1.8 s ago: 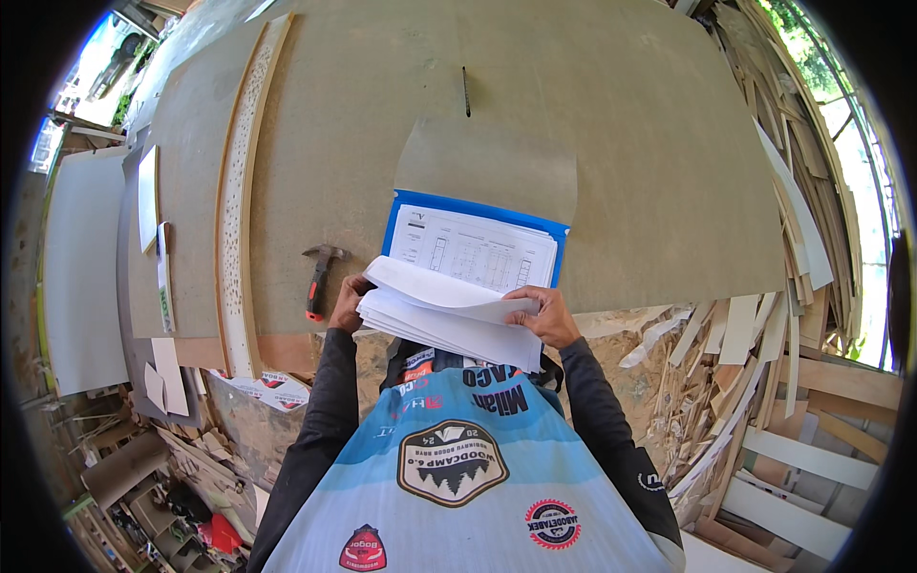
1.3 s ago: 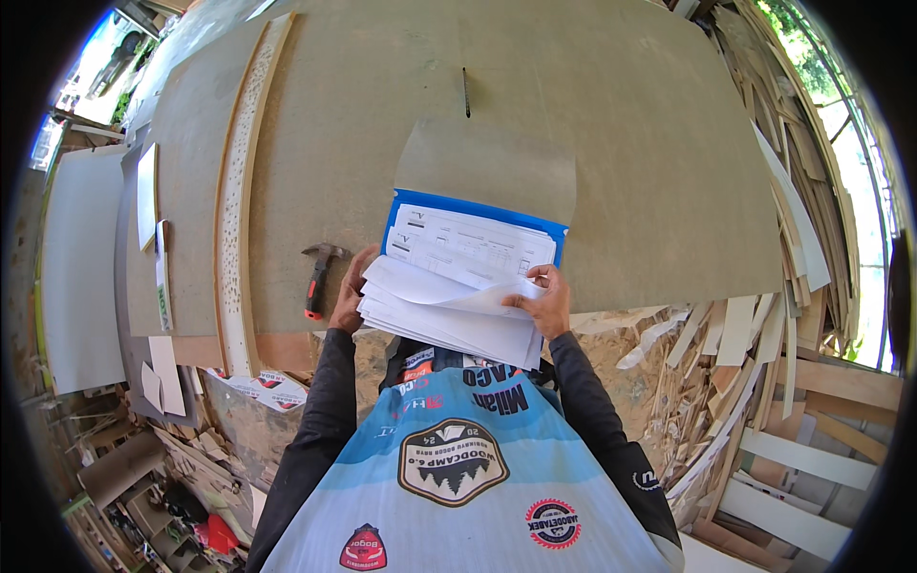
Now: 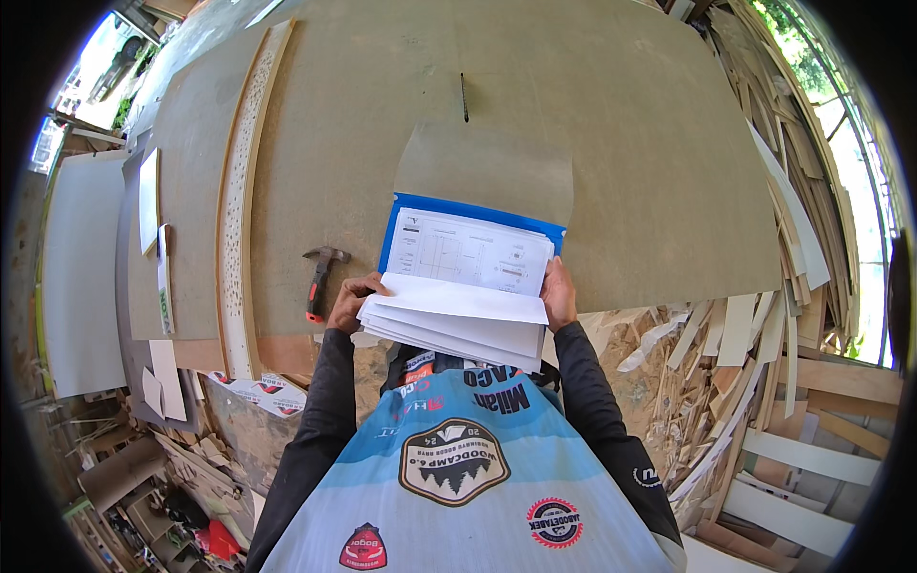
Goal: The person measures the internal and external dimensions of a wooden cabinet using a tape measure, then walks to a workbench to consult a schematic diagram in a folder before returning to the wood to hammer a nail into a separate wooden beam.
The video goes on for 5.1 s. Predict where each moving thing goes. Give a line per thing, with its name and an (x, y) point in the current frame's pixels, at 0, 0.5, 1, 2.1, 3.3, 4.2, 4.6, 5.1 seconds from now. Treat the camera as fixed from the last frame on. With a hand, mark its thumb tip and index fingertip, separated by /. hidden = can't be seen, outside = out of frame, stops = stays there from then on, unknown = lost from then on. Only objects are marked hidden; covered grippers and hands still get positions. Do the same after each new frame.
left hand: (381, 304)/(385, 296) (375, 299)/(377, 249) (386, 304)/(392, 297) (386, 305)/(390, 293) (386, 303)/(391, 298) (387, 303)/(391, 298) (387, 290)/(389, 271) (381, 305)/(389, 299)
right hand: (559, 258)/(528, 250) (534, 274)/(502, 307) (524, 269)/(534, 242) (518, 294)/(525, 295) (520, 269)/(532, 241) (516, 282)/(523, 273) (514, 341)/(518, 334) (522, 278)/(528, 259)

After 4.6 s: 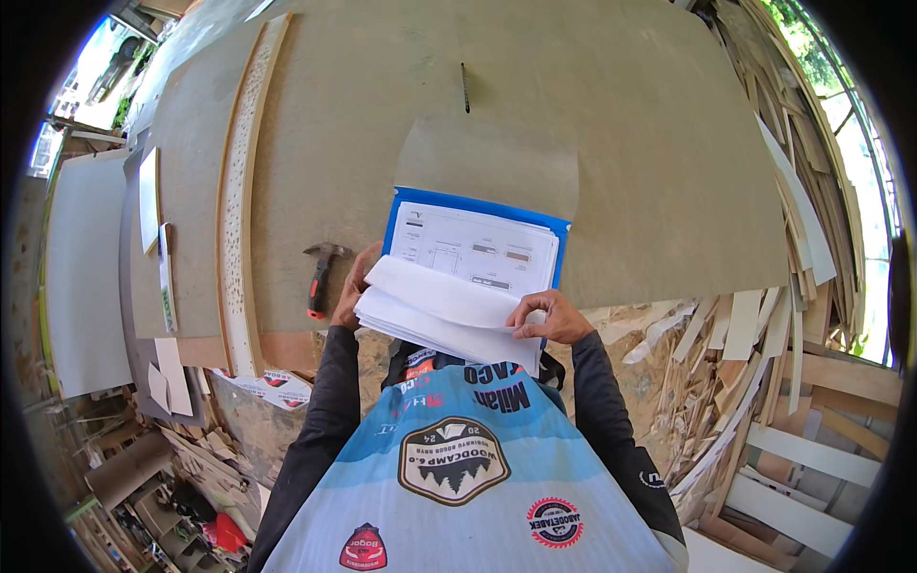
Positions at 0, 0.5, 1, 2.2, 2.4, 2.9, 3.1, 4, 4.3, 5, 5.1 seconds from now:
left hand: (387, 287)/(389, 266) (381, 301)/(390, 295) (383, 303)/(387, 299) (367, 270)/(368, 263) (374, 273)/(379, 276) (382, 263)/(389, 249) (384, 262)/(386, 236) (380, 280)/(385, 277) (372, 277)/(373, 261) (447, 337)/(442, 328) (444, 333)/(437, 324)
right hand: (517, 337)/(521, 329) (525, 272)/(530, 252) (521, 258)/(533, 246) (508, 304)/(514, 300) (558, 252)/(564, 249) (509, 326)/(517, 287) (522, 323)/(519, 283) (535, 258)/(549, 240) (508, 310)/(508, 293) (484, 320)/(494, 313) (480, 321)/(491, 315)

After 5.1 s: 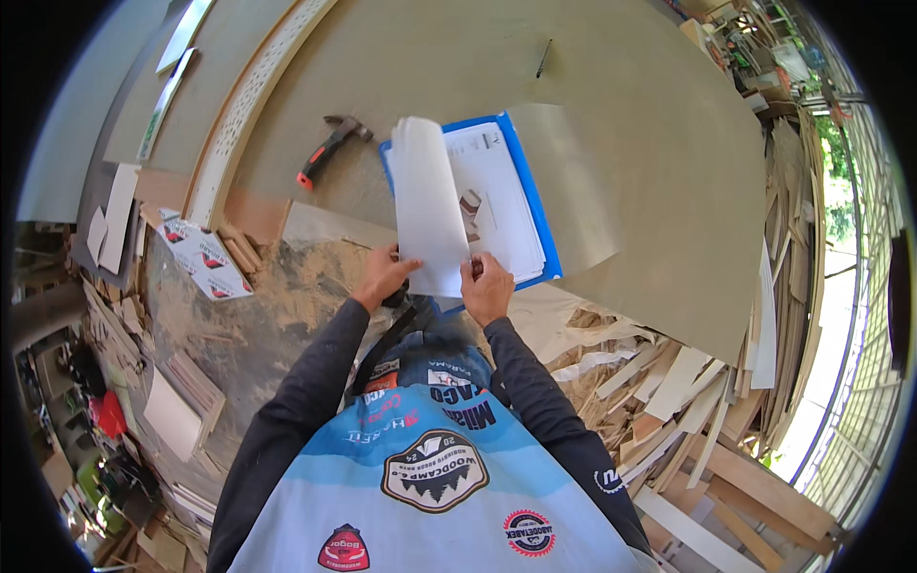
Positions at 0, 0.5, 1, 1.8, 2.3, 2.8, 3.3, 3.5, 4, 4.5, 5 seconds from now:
blue folder of schematic drawings: (470, 211) (464, 207) (474, 175) (480, 171) (479, 169) stops
black tape measure: (396, 294) (378, 251) (386, 199) (402, 126) (398, 131) stops
left hand: (419, 260)/(413, 251) (403, 224)/(385, 216) (403, 149)/(400, 135) (422, 135)/(420, 118) (423, 134)/(417, 117) (422, 134)/(417, 119) (426, 134)/(421, 119) (427, 134)/(421, 119) (428, 135)/(423, 120) (428, 134)/(424, 118) (428, 133)/(415, 121)
right hand: (461, 262)/(472, 262) (433, 279)/(434, 259) (475, 265)/(477, 221) (470, 215)/(481, 177) (474, 212)/(489, 176) (476, 208)/(493, 172) (479, 206)/(499, 172) (478, 208)/(498, 172) (473, 212)/(483, 176) (468, 230)/(471, 198) (467, 228)/(471, 200)

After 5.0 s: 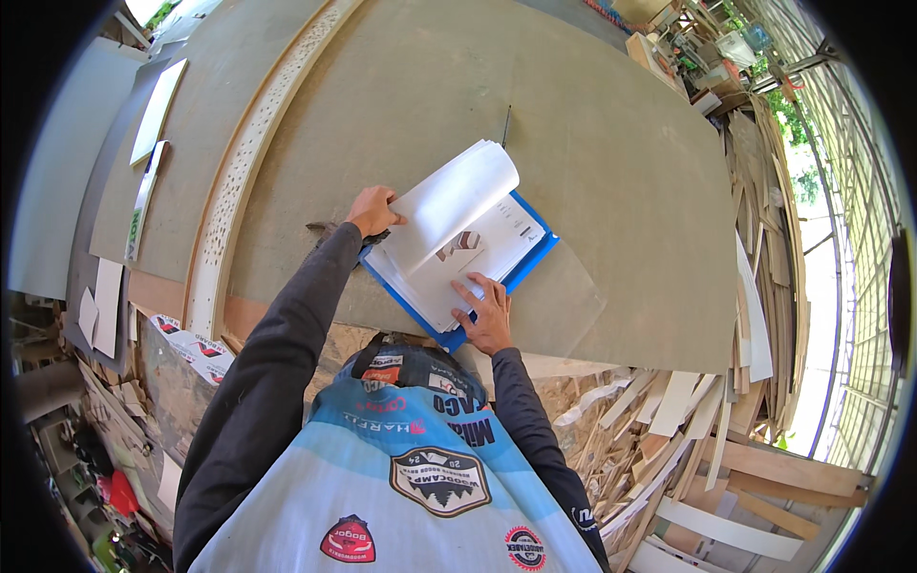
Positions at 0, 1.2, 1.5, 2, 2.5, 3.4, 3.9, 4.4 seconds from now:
blue folder of schematic drawings: (457, 248) (466, 250) (462, 243) (483, 245) (489, 241) (528, 267) stops
black tape measure: (375, 236) (397, 275) (379, 286) (453, 325) (409, 267) (385, 268) stops
left hand: (405, 222)/(391, 210) (402, 256)/(384, 230) (394, 257)/(378, 243) (454, 325)/(449, 320) (408, 256)/(401, 249) (472, 303)/(464, 265) (472, 317)/(458, 272) (469, 319)/(453, 269)
right hand: (456, 314)/(456, 286) (486, 291)/(488, 293) (487, 282)/(494, 284) (525, 245)/(536, 224) (462, 310)/(483, 277) (537, 307)/(545, 292) (549, 288)/(579, 263) unknown

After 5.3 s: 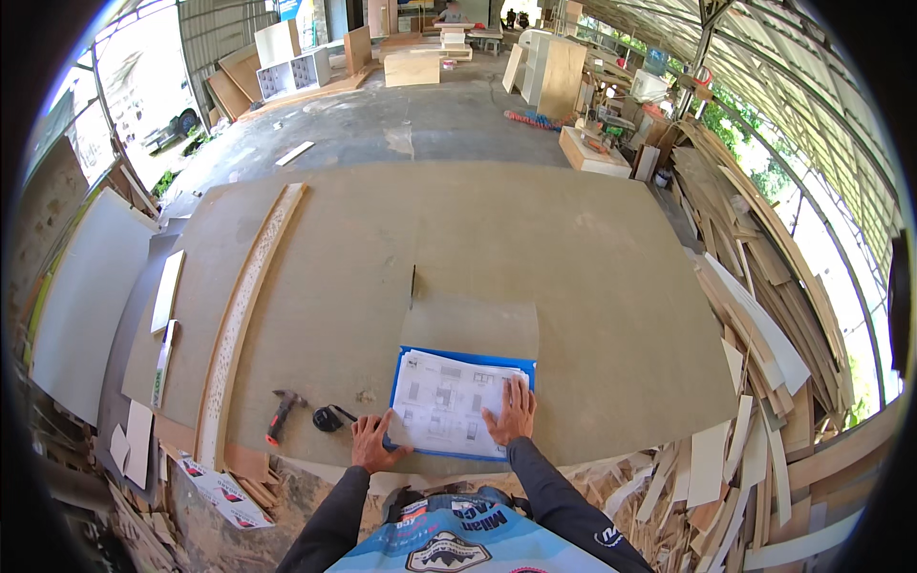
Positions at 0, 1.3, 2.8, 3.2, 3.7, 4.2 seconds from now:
left hand: (410, 451)/(388, 412) (411, 450)/(388, 413) (416, 451)/(397, 415) (413, 450)/(393, 415) (420, 461)/(394, 418) (422, 464)/(400, 428)
right hand: (484, 409)/(508, 381) (494, 404)/(509, 371) (465, 381)/(458, 363) (482, 379)/(490, 354) (531, 385)/(532, 374) (560, 384)/(545, 385)

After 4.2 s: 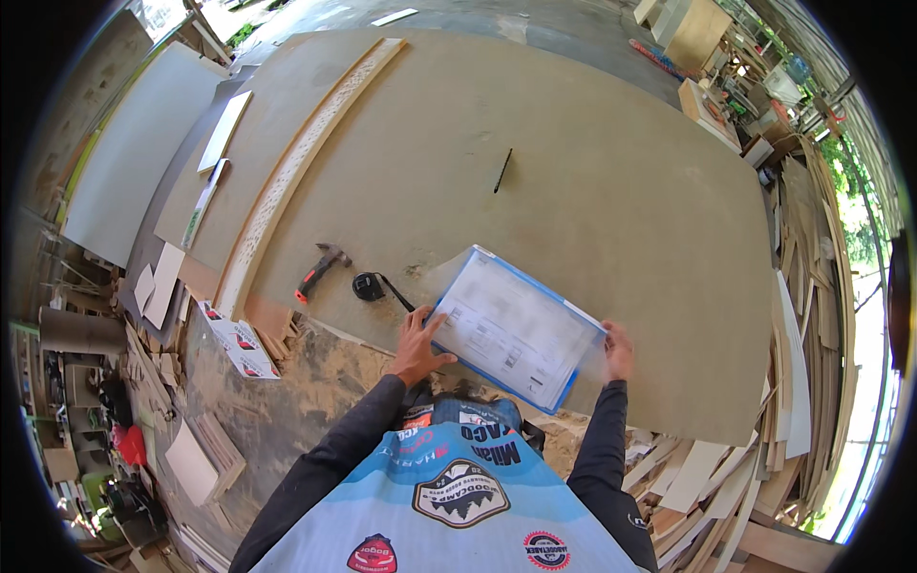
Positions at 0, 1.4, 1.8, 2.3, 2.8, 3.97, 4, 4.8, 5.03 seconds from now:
blue folder of schematic drawings: (513, 328) (206, 256) (187, 268) (169, 220) (210, 208) (179, 199) stops
short white board: (225, 130) (225, 130) (225, 130) (225, 130) (225, 130) (225, 130) (225, 130) (234, 121) (230, 108)
narrow white strip with green lettering: (205, 203) (205, 203) (205, 203) (205, 203) (205, 203) (219, 195) (218, 191) (219, 182) (217, 173)
left hand: (453, 361)/(445, 316) (220, 286)/(232, 273) (179, 286)/(176, 284) (156, 240)/(155, 227) (190, 224)/(174, 233) (244, 165)/(237, 159) (243, 160)/(236, 156) (244, 145)/(225, 138) (237, 128)/(224, 130)
right hand: (619, 331)/(603, 325) (295, 244)/(304, 229) (267, 268)/(269, 266) (291, 272)/(294, 272) (318, 298)/(322, 301) (277, 274)/(286, 266) stops

